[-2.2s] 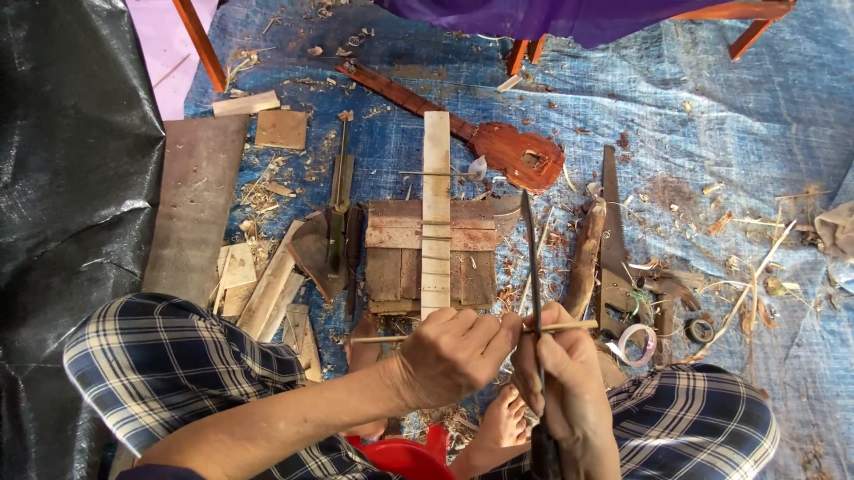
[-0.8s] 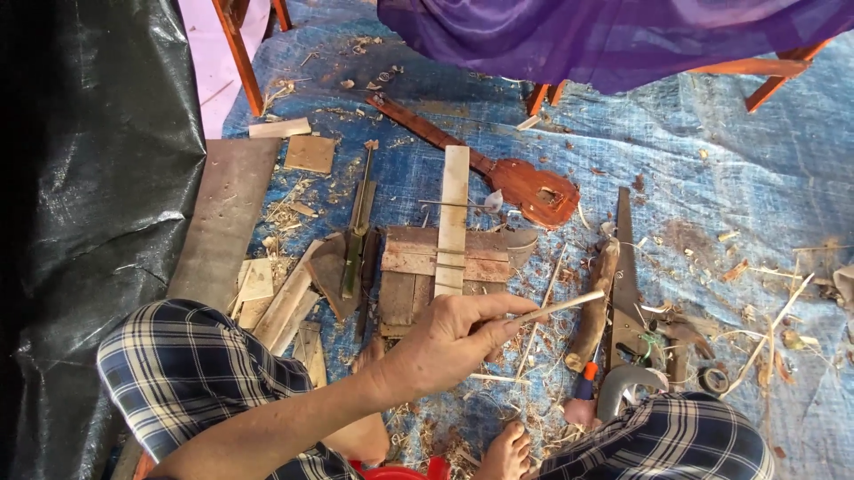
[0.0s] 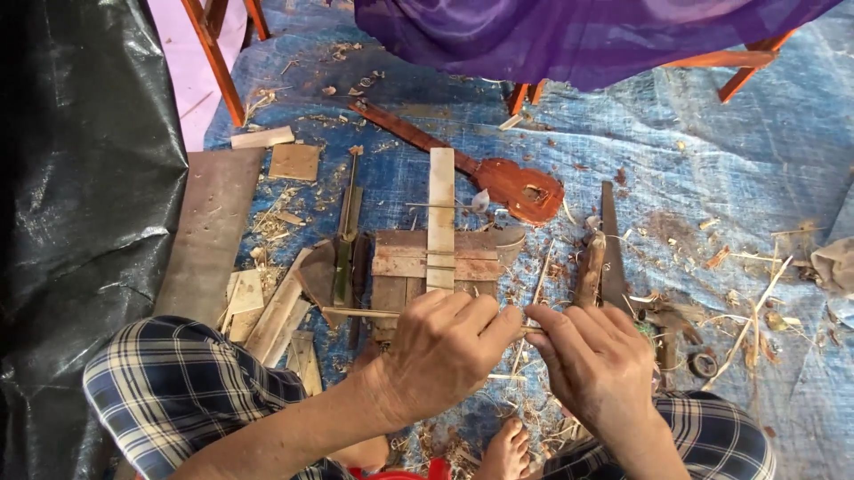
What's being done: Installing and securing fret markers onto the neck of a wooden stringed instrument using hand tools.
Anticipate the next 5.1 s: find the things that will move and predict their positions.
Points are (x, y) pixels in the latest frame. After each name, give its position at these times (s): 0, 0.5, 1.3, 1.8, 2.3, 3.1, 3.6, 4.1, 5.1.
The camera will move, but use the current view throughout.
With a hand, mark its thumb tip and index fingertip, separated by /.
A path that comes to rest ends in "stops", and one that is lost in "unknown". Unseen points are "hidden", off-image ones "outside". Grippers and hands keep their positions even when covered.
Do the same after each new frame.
curved black sickle knife: (600, 391) (600, 391) (600, 391) (600, 391) (600, 391) (600, 391) (581, 397) (549, 305) (443, 147)
thin bamboo stick: (454, 321) (456, 327) (464, 325) (481, 330) (415, 335) (318, 303) (311, 306) (391, 241) (427, 257)
pale wooden fretboard plank: (440, 244) (440, 244) (440, 244) (440, 244) (447, 257) (347, 223) (333, 228) (328, 236) (328, 236)
left hand: (511, 318)/(494, 330) (502, 315)/(494, 328) (504, 304)/(502, 319) (523, 339)/(496, 356) (430, 333)/(413, 343) (332, 294)/(334, 288) (321, 287)/(331, 275) (403, 239)/(423, 220) (435, 254)/(439, 254)
right hand: (535, 320)/(537, 312) (542, 312)/(542, 334) (543, 308)/(542, 327) (542, 354)/(540, 367) (507, 432)/(515, 432) (510, 434)/(516, 440) (505, 445)/(514, 447) (576, 414)/(582, 397) (495, 350)/(501, 319)

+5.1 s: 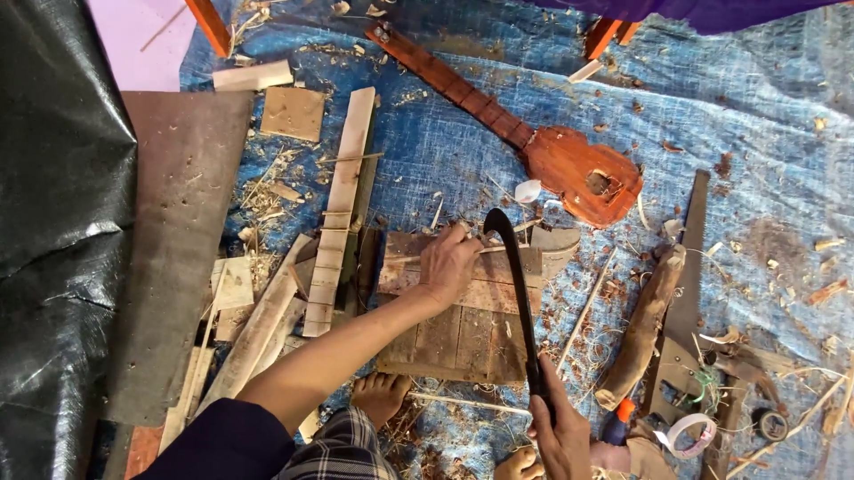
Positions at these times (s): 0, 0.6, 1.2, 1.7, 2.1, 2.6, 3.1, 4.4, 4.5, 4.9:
curved black sickle knife: (527, 327) (519, 325) (532, 328) (546, 317) (539, 324) (535, 322) (533, 324) (536, 324) stops
thin bamboo stick: (460, 253) (457, 256) (486, 261) (475, 253) (473, 259) (476, 260) stops
left hand: (472, 250)/(477, 251) (465, 251)/(475, 250) (468, 255)/(466, 264) (473, 247)/(466, 254) (463, 250)/(463, 259) (456, 254)/(459, 258) (469, 266)/(469, 267) (456, 260)/(471, 263) (454, 259)/(471, 261) (471, 256)/(464, 263)
right hand: (534, 400)/(547, 357) (528, 395)/(537, 356) (541, 400)/(553, 364) (550, 402)/(564, 360) (545, 400)/(558, 359) (542, 395)/(555, 355) (544, 403)/(556, 364) (542, 393)/(553, 354) stops

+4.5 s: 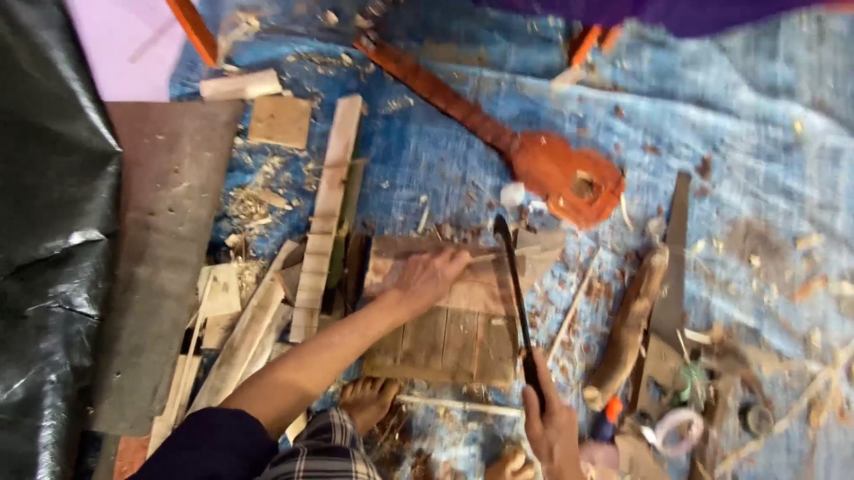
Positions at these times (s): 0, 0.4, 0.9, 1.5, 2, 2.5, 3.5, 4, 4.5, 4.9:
curved black sickle knife: (522, 317) (526, 318) (525, 316) (526, 313) (566, 377) (614, 412) hidden hidden hidden hidden
thin bamboo stick: (472, 260) (467, 263) (470, 265) (469, 259) (466, 242) (518, 322) (524, 463) (490, 456) outside outside
left hand: (440, 261)/(457, 263) (456, 258)/(450, 265) (453, 261)/(453, 267) (454, 254)/(458, 260) (460, 248)/(456, 256) (489, 324)/(474, 332) outside outside outside outside
right hand: (528, 391)/(539, 355) (528, 391)/(542, 351) (529, 386)/(543, 349) (534, 384)/(544, 346) (555, 401)/(580, 363) (594, 458)/(590, 454) outside/(663, 472) outside outside outside

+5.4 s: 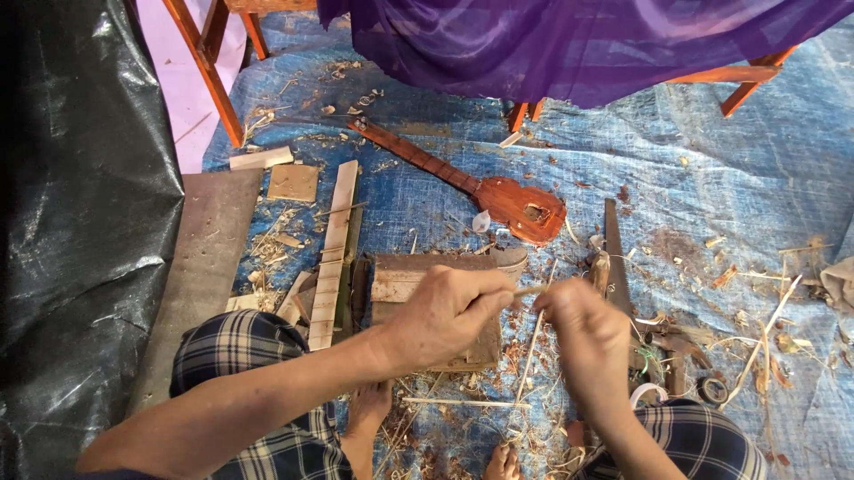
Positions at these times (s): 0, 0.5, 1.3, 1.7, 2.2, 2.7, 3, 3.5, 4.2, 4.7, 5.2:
thin bamboo stick: (460, 307) (494, 331) (485, 336) (480, 323) (481, 316) (481, 317) (484, 315) stops
left hand: (508, 297)/(512, 307) (520, 305)/(530, 300) (518, 312)/(524, 309) (510, 304)/(518, 316) (509, 311)/(515, 314) (510, 312)/(510, 321) (511, 312)/(511, 320) stops
right hand: (559, 291)/(540, 318) (568, 277)/(561, 261) (572, 276)/(553, 261) (557, 285)/(553, 271) (568, 281)/(562, 269) (570, 284)/(562, 272) (571, 285)/(564, 271) (573, 288)/(567, 273) (568, 290)/(564, 274) stops

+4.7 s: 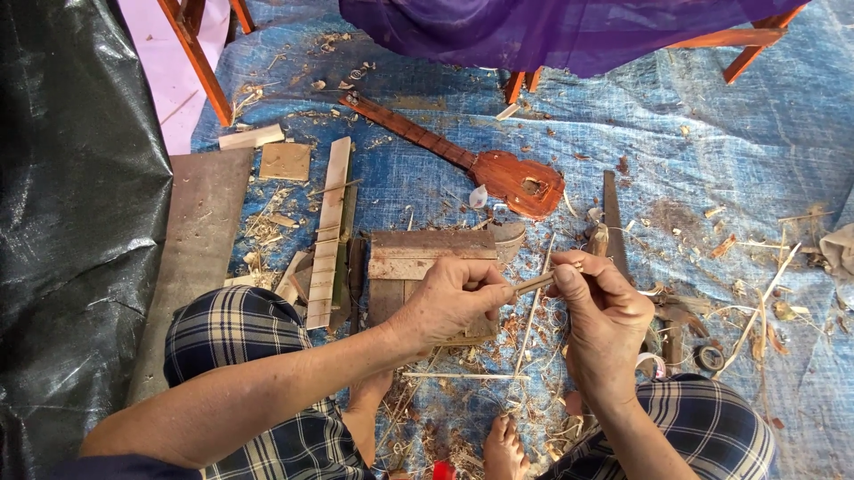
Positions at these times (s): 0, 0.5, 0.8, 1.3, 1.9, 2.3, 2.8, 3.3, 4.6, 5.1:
curved black sickle knife: hidden hidden hidden (581, 370) (581, 370) (581, 370) (585, 369) hidden (485, 308) (485, 303)
thin bamboo stick: (480, 303) (482, 303) (489, 299) (452, 283) (445, 277) (432, 265) (419, 247) (452, 247) stops
short bamboo stick piece: (547, 279) (551, 279) (561, 280) (624, 374) (658, 423) (644, 425) hidden hidden hidden hidden
left hand: (509, 298)/(507, 306) (511, 298)/(510, 304) (514, 295)/(510, 304) (457, 287)/(461, 296) (438, 282)/(439, 291) (426, 277)/(427, 275) (413, 251)/(412, 253) (444, 247)/(443, 249) (427, 256)/(440, 247) (434, 249)/(443, 252)
right hand: (560, 275)/(559, 259) (562, 275)/(562, 258) (577, 272)/(580, 254) unknown

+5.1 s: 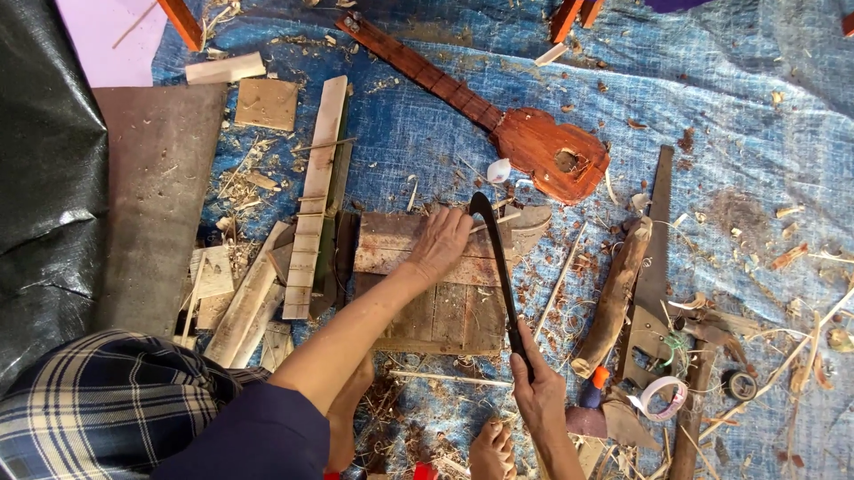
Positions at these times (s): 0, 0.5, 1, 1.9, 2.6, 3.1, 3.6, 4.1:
curved black sickle knife: (508, 296) (509, 298) (512, 295) (523, 292) (521, 284) (521, 288) (522, 282) (520, 281)
left hand: (455, 225)/(465, 232) (462, 223)/(465, 221) (443, 227)/(459, 227) (467, 226)/(473, 234) (490, 260)/(480, 234) (468, 225)/(474, 232) stops
right hand: (512, 358)/(523, 324) (513, 361)/(523, 327) (517, 359)/(527, 324) (527, 359)/(538, 324) (527, 347)/(535, 307) (524, 348)/(533, 312) (528, 343)/(537, 308) (525, 341)/(534, 307)

